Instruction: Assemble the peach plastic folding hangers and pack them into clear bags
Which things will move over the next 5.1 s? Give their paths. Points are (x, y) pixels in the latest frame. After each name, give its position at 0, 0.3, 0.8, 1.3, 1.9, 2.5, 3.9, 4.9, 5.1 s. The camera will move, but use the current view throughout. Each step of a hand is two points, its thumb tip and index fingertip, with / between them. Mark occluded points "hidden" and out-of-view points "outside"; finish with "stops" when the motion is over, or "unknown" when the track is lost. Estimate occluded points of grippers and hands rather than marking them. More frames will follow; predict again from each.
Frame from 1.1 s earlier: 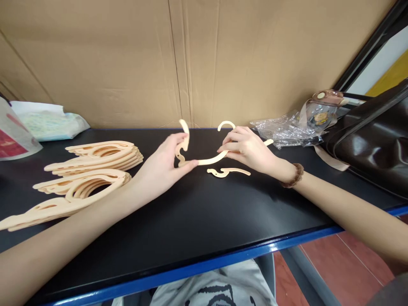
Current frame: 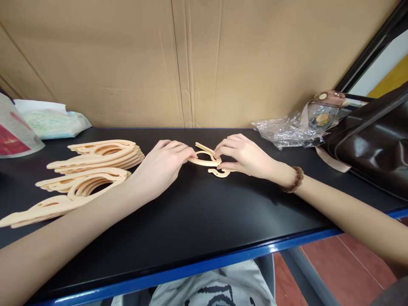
peach folding hanger: (207, 159) (201, 163) (192, 161) (191, 161) (201, 173) (197, 173) (159, 177) stops
small peach hanger clip: (223, 173) (223, 173) (215, 183) (213, 169) (218, 157) hidden (233, 161) (225, 149) (222, 155)
left hand: (185, 157)/(194, 160) (188, 160)/(197, 158) (178, 163)/(188, 159) (193, 168)/(186, 159) (197, 176)/(205, 168) (186, 164)/(182, 166) (204, 199)/(217, 203) (204, 185)/(203, 173) (209, 207)/(204, 195)
right hand: (218, 166)/(218, 161) (214, 175)/(212, 170) (211, 177)/(212, 173) (214, 169)/(216, 170) (224, 154)/(212, 153) (228, 156)/(226, 161) (221, 147)/(224, 151) (221, 150)/(228, 152) (219, 155)/(226, 157)

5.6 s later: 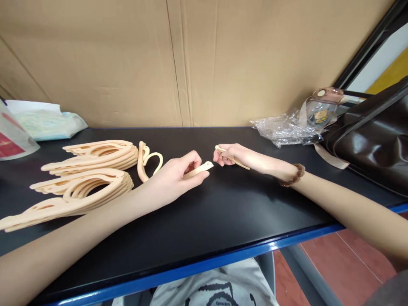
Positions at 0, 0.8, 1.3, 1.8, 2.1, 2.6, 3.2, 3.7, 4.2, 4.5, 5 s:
peach folding hanger: (152, 171) (153, 171) (155, 171) (155, 172) (153, 174) (157, 174) (154, 175) (153, 174) (196, 174) (209, 166) (210, 174)
small peach hanger clip: (231, 157) (222, 164) (228, 174) (229, 176) (230, 176) (232, 179) (224, 175) (225, 170) (238, 160) (231, 144) hidden
left hand: (208, 173)/(194, 176) (207, 169)/(195, 176) (208, 173)/(196, 178) (208, 177)/(199, 181) (208, 179)/(200, 180) (212, 181)/(202, 185) (212, 179)/(200, 183) (210, 177)/(199, 180) (206, 179)/(207, 170) (194, 173)/(205, 166) (180, 169)/(199, 157)
right hand: (217, 151)/(216, 165) (216, 158)/(225, 167) (215, 166)/(225, 179) (215, 170)/(231, 179) (215, 171)/(229, 180) (216, 177)/(229, 184) (223, 169)/(228, 178) (215, 175)/(220, 173) (229, 170)/(230, 170) (246, 149)/(242, 157) (230, 160)/(219, 160)

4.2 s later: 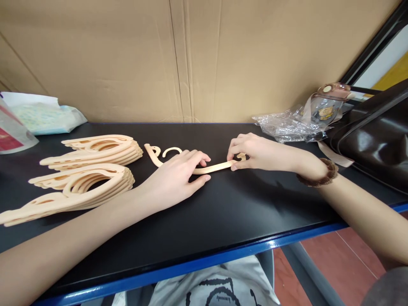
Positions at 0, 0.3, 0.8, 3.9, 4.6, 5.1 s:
peach folding hanger: (198, 170) (211, 162) (212, 171) hidden hidden hidden
small peach hanger clip: (240, 156) (233, 140) hidden hidden hidden hidden
left hand: (208, 175)/(209, 167) (195, 169)/(207, 162) (181, 165)/(200, 153) unknown
right hand: (231, 166)/(232, 167) (248, 145)/(244, 153) (232, 156)/(221, 156) (220, 158)/(215, 151) stops

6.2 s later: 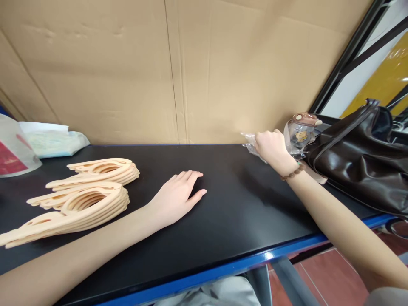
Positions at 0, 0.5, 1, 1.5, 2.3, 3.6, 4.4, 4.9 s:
clear plastic bag: (261, 145) (222, 166) (220, 169) (222, 177) (222, 186) (219, 190) (215, 181) (219, 176)
left hand: (204, 189)/(201, 178) (189, 174)/(191, 163) (189, 174)/(189, 169) (187, 178)/(189, 168) (197, 183)/(186, 166) (208, 188)/(208, 168) (209, 189)/(198, 162) (207, 190)/(197, 162)
right hand: (258, 141)/(259, 145) (198, 206)/(207, 196) (206, 193)/(207, 196) (199, 213)/(200, 217) (233, 172)/(245, 178) (200, 210)/(182, 182) (225, 148)/(222, 161) (229, 149)/(228, 156)

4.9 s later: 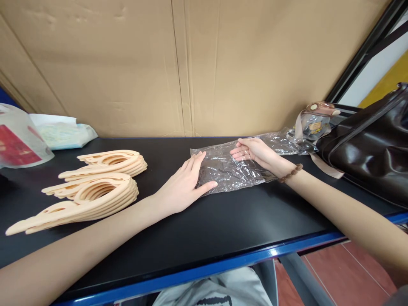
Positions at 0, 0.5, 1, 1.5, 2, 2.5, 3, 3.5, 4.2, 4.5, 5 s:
clear plastic bag: (228, 167) (226, 169) (218, 169) (219, 173) (223, 172) (229, 176) (213, 183) stops
peach folding hanger: (105, 162) (105, 162) (105, 162) (105, 162) (105, 162) (105, 162) (105, 162) (105, 162) (103, 163) (124, 142) (246, 134)
left hand: (216, 182)/(205, 154) (208, 169)/(198, 149) (188, 153)/(183, 147) (183, 150)/(186, 152) (182, 152)/(185, 151) (220, 182)/(223, 163) (255, 276)/(262, 240) (253, 282)/(269, 240) (251, 280)/(269, 240) (250, 277)/(264, 238) (210, 163)/(217, 155)
right hand: (237, 141)/(236, 147) (234, 140)/(230, 145) (230, 144)/(225, 144) (230, 145)/(224, 143) (234, 142)/(235, 137) (231, 150)/(231, 144) (234, 147)/(231, 138) (161, 159)/(151, 153) (117, 178)/(101, 151) (135, 156)/(123, 129) (249, 146)/(248, 123)

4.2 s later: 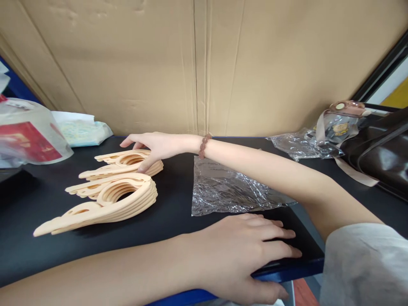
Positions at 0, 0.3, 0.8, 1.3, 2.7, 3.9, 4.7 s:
clear plastic bag: (233, 189) (233, 189) (233, 189) (234, 183) (237, 187) (238, 183) (240, 182)
peach folding hanger: (123, 162) (145, 141) (270, 134) (291, 154) (249, 167) (232, 164) (224, 165)
left hand: (290, 301)/(306, 254) (289, 298)/(299, 252) (240, 166)/(243, 156) (217, 159)/(207, 154) (219, 168)/(209, 157) (213, 168)/(209, 159) (217, 173)/(210, 159)
right hand: (138, 178)/(120, 149) (157, 156)/(142, 127) (272, 147)/(270, 122) (302, 164)/(285, 145) (263, 177)/(256, 158) (251, 169)/(250, 149) (251, 167)/(244, 145)

